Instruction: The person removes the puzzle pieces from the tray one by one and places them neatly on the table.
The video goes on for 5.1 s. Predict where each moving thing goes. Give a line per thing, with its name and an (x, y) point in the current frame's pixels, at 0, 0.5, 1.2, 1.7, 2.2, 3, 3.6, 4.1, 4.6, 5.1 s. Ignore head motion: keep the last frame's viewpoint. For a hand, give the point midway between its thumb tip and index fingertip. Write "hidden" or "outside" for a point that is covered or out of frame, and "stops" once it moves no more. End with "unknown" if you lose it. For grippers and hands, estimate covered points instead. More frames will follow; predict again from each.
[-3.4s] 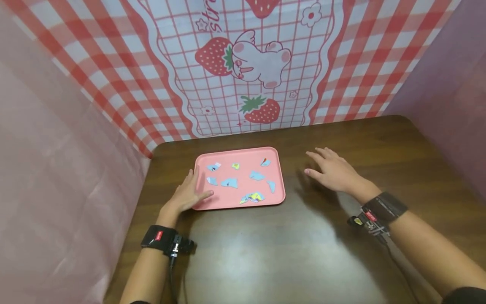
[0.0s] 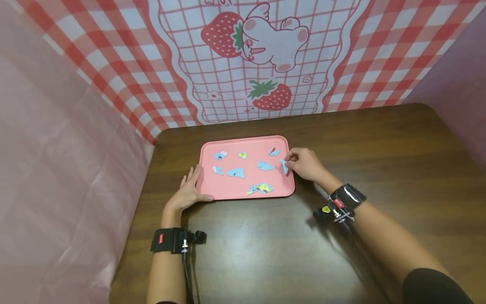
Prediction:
narrow light blue triangular puzzle piece: (285, 166) (291, 156) (302, 149) (302, 148) (302, 148) (301, 149) hidden hidden hidden hidden
right hand: (290, 162) (297, 151) (307, 145) (307, 143) (306, 144) (308, 145) (299, 142) (284, 150) (283, 154) (282, 160)

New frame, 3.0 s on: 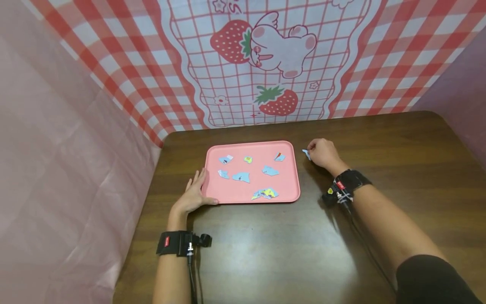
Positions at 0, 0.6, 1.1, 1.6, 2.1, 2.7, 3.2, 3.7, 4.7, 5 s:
blue puzzle piece with red stripe: (279, 157) (279, 157) (279, 157) (279, 157) (279, 160) (278, 161) (277, 160) (276, 160) (292, 149) (305, 148)
right hand: (314, 150) (305, 147) (290, 154) (289, 158) (287, 164) (284, 162) (283, 159) (283, 159) (299, 148) (312, 146)

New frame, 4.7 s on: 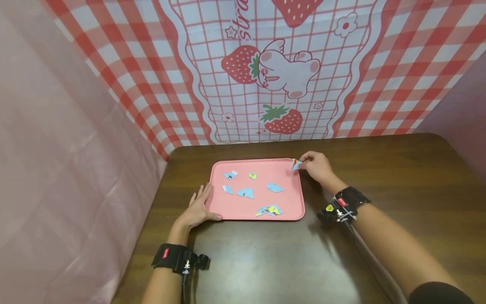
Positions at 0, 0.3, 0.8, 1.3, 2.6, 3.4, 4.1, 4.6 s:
blue puzzle piece with red stripe: (296, 165) (309, 164) (323, 167) (332, 175) hidden (344, 182) stops
right hand: (303, 163) (316, 162) (329, 164) (338, 170) (328, 168) (283, 192) (279, 187) (276, 183)

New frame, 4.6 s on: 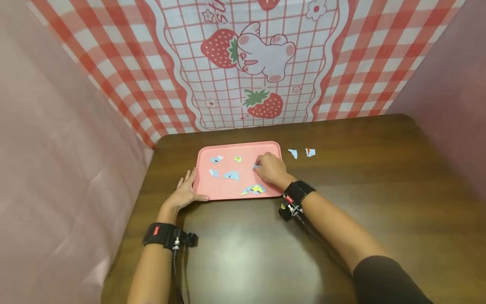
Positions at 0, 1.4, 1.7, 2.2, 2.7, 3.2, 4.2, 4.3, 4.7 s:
broad plain light blue puzzle piece: (257, 168) (255, 163) (254, 163) (260, 159) (268, 154) (277, 150) (319, 144) (321, 144) (325, 146)
right hand: (259, 166) (260, 163) (261, 160) (265, 156) (273, 150) (282, 146) (324, 140) (327, 140) (330, 141)

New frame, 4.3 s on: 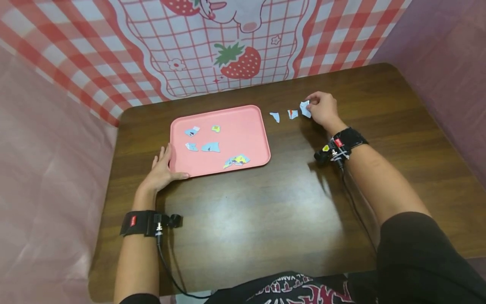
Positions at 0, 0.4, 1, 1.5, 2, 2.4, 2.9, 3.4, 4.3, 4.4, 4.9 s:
right hand: (311, 103) (315, 104) (318, 105) (317, 105) (317, 103) (306, 105) (264, 130) (240, 160) (239, 162) (239, 162) (242, 156)

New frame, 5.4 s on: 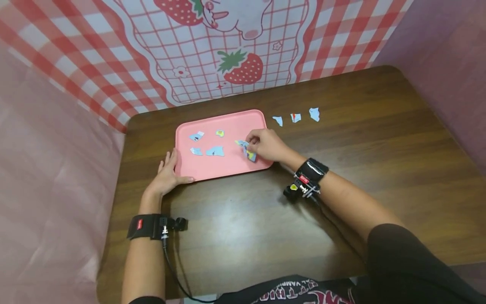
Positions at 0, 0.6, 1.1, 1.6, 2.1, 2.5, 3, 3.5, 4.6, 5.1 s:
large blue and yellow puzzle piece: (247, 150) (267, 133) (285, 124) (302, 117) (317, 113) (328, 112) stops
right hand: (252, 145) (271, 128) (291, 119) (309, 114) (324, 109) (336, 107) (340, 107) (341, 108) (339, 104) (298, 111)

